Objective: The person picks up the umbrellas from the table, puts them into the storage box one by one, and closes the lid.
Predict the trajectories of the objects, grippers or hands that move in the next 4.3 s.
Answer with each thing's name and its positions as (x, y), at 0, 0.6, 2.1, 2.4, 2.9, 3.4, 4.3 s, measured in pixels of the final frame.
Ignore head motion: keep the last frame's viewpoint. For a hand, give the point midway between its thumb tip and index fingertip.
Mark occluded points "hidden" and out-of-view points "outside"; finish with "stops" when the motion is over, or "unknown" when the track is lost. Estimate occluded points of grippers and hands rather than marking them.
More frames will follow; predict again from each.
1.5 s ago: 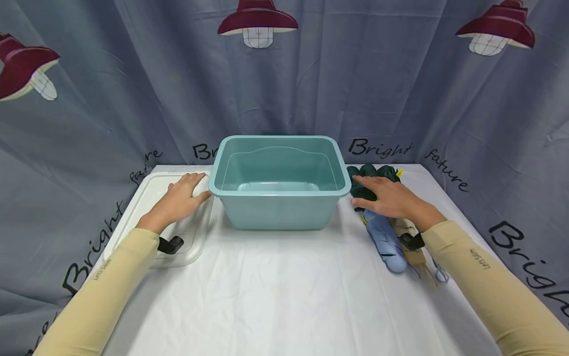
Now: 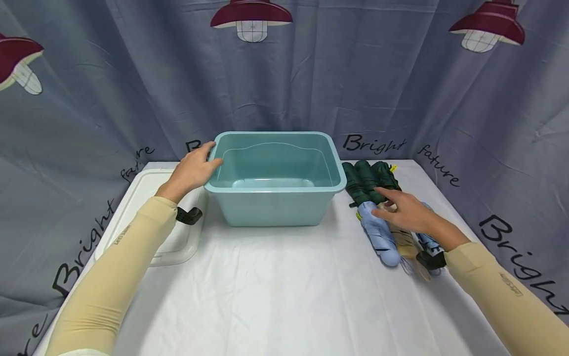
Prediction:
light blue folded umbrella: (378, 234) (378, 234) (369, 236) (365, 235) (368, 234) (370, 213) (360, 168)
right hand: (380, 199) (380, 208) (368, 215) (362, 214) (366, 212) (369, 190) (357, 144)

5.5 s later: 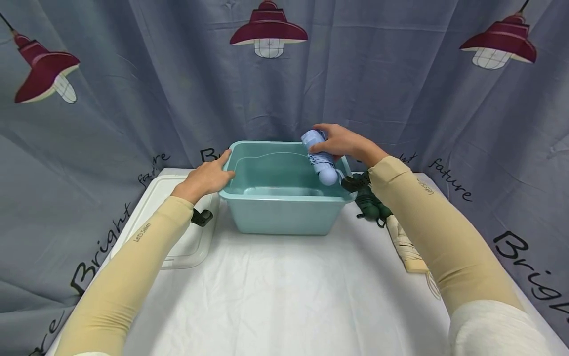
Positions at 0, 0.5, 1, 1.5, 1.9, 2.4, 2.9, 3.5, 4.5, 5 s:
light blue folded umbrella: (320, 157) (304, 158) (289, 162) (281, 167) (273, 171) (260, 180) (251, 185) (250, 193) stops
right hand: (318, 138) (300, 142) (285, 146) (277, 151) (269, 155) (256, 167) (250, 177) (251, 189) stops

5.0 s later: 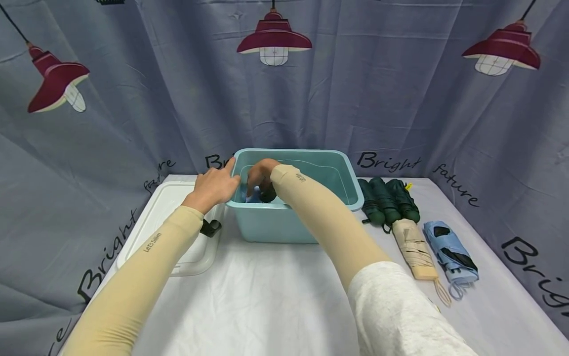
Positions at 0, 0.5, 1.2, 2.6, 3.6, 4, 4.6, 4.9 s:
right hand: (255, 193) (253, 186) (260, 182) (317, 175) (369, 173) (385, 178) (404, 190) (408, 197)

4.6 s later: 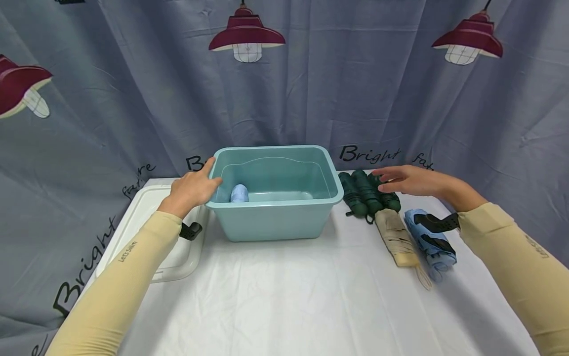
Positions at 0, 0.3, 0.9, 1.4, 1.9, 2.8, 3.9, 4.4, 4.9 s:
right hand: (381, 181) (385, 188) (394, 200) (397, 208) (398, 215) (394, 223) stops

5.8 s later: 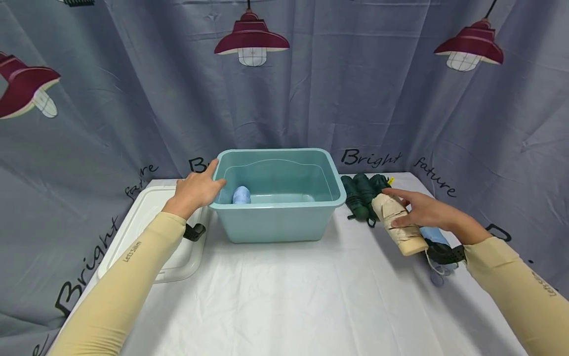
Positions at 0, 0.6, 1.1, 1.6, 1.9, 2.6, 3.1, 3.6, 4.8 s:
beige folded umbrella: (399, 224) (389, 207) (381, 192) (369, 176) (362, 169) (338, 159) (313, 159) (299, 162) (275, 180)
right hand: (393, 208) (384, 189) (375, 175) (364, 159) (357, 151) (334, 141) (308, 144) (294, 151) (273, 170)

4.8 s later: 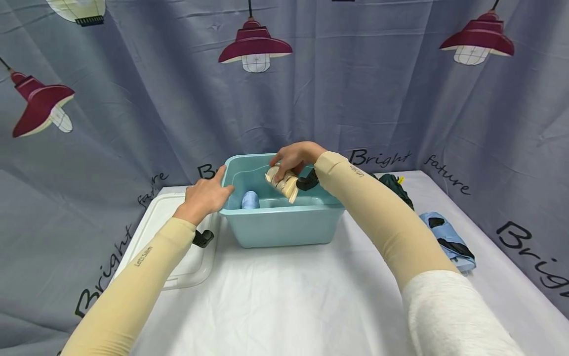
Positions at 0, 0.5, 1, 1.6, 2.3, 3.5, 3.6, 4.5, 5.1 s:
beige folded umbrella: (282, 183) (276, 188) (271, 195) (267, 201) stops
right hand: (279, 173) (275, 180) (276, 190) (269, 199) (272, 203) (260, 193) (261, 192) (272, 186) (287, 181)

